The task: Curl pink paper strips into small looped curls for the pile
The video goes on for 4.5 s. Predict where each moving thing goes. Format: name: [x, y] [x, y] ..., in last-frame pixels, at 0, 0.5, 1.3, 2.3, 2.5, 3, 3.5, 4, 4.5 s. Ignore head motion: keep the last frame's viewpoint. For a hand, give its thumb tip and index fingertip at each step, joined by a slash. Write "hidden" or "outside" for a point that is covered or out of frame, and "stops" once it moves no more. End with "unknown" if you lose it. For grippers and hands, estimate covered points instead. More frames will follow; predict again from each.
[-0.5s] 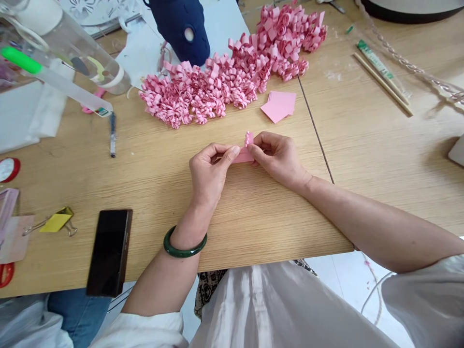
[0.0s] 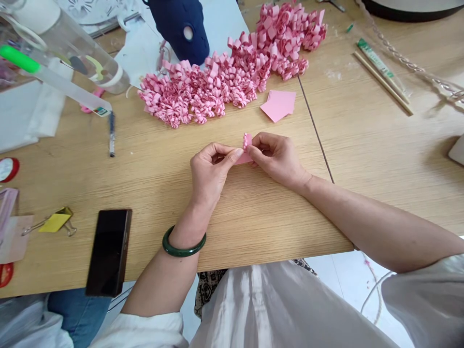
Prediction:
left hand: [244, 149]/[235, 154] [247, 149]/[235, 154] [240, 145]/[242, 145] [243, 150]/[239, 153] [245, 151]/[239, 153] [237, 138]/[239, 150] [240, 147]/[241, 149] [243, 146]/[238, 150] [233, 137]/[239, 145]

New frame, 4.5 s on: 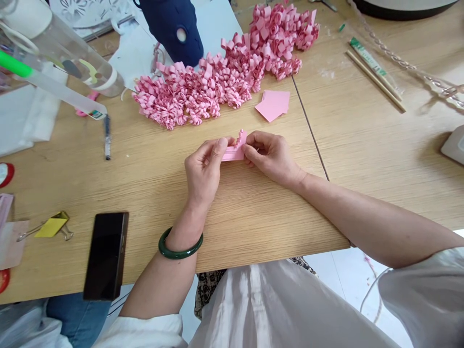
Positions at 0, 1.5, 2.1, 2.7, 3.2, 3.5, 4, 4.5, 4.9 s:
fringed pink paper piece: [235, 150] [237, 150] [242, 153] [245, 153] stops
left hand: [227, 137]/[234, 145] [227, 139]/[229, 145] [234, 141]/[233, 146] [234, 141]/[236, 148] [239, 145]/[236, 151] [241, 146]/[238, 150] [234, 141]/[237, 149] [238, 145]/[236, 150] [241, 146]/[235, 150]
right hand: [240, 146]/[245, 152] [232, 142]/[243, 150] [235, 146]/[243, 151] [231, 146]/[243, 151] stops

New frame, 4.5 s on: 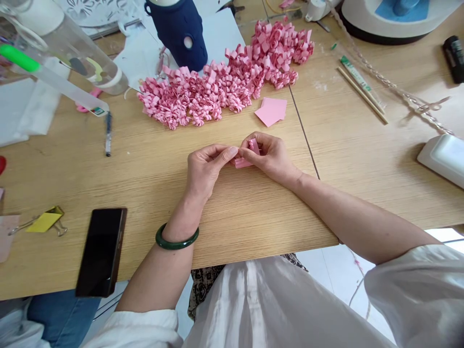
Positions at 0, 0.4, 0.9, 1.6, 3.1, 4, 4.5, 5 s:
fringed pink paper piece: [246, 156] [245, 156] [243, 156] [244, 150] [245, 154] [237, 148] [238, 150] [236, 155]
left hand: [239, 146]/[236, 151] [241, 148]/[235, 151] [237, 147]/[231, 149] [232, 140]/[236, 148] [237, 145]/[234, 149] [246, 152]/[234, 136] [239, 145]/[235, 146] [245, 147]/[244, 150]

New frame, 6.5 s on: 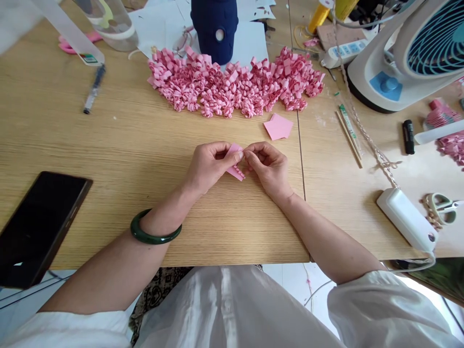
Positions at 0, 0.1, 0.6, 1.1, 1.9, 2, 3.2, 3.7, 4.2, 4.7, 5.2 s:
left hand: [249, 153]/[238, 162] [248, 153]/[238, 161] [244, 153]/[239, 161] [242, 154]/[240, 161] [242, 150]/[240, 158] [241, 150]/[241, 157] [240, 156]/[235, 163] [240, 144]/[235, 155] [244, 149]/[239, 156] [246, 150]/[244, 157] [246, 156]/[242, 163]
right hand: [241, 149]/[245, 154] [242, 149]/[246, 154] [241, 152]/[245, 157] [246, 154]/[243, 162] [246, 149]/[244, 152] [245, 151]/[244, 154] [245, 156]/[243, 163] [252, 156]/[234, 149] [249, 152]/[243, 152] [248, 152]/[243, 154] [250, 153]/[249, 158]

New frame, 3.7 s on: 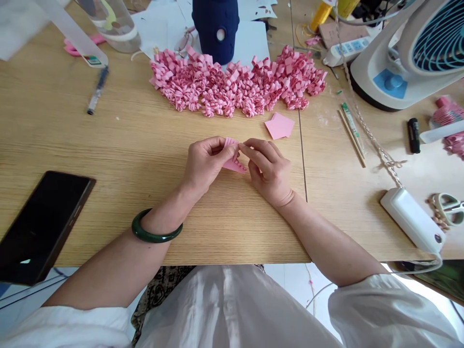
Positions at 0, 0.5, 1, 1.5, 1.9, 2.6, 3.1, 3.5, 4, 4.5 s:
fringed pink paper piece: [233, 157] [235, 159] [238, 161] [240, 162] [239, 161] [239, 159] [231, 148] [237, 146] [247, 149] [253, 152]
left hand: [240, 143]/[235, 155] [244, 149]/[240, 156] [246, 149]/[244, 156] [246, 155]/[243, 162] [243, 155]/[239, 163] [244, 152]/[239, 163] [240, 141]/[234, 143] [248, 144]/[237, 146] [248, 143]/[235, 147] [249, 145]/[245, 152]
right hand: [252, 156]/[234, 149] [249, 151]/[243, 151] [248, 152]/[243, 154] [251, 153]/[249, 157] [247, 153]/[246, 155] [248, 151]/[244, 155] [234, 161]/[244, 141] [242, 151]/[245, 142] [245, 149]/[248, 153] [249, 144]/[251, 152]

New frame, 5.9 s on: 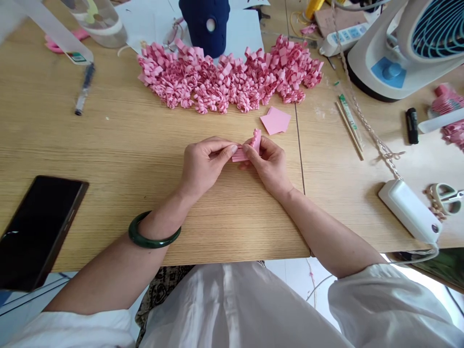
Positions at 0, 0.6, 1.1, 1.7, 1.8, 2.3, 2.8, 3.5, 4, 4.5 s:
left hand: [237, 146]/[243, 152] [238, 150]/[236, 155] [240, 149]/[233, 154] [246, 148]/[230, 155] [245, 148]/[230, 154] [244, 153]/[227, 157] [243, 143]/[233, 150] [235, 144]/[237, 147] [233, 143]/[234, 149] [237, 148]/[233, 150]
right hand: [241, 143]/[243, 149] [236, 146]/[241, 153] [250, 137]/[246, 148] [242, 143]/[243, 152] [241, 146]/[243, 153] [240, 147]/[243, 154] [240, 146]/[245, 155] [244, 143]/[249, 155] [241, 143]/[247, 156] [236, 144]/[244, 155]

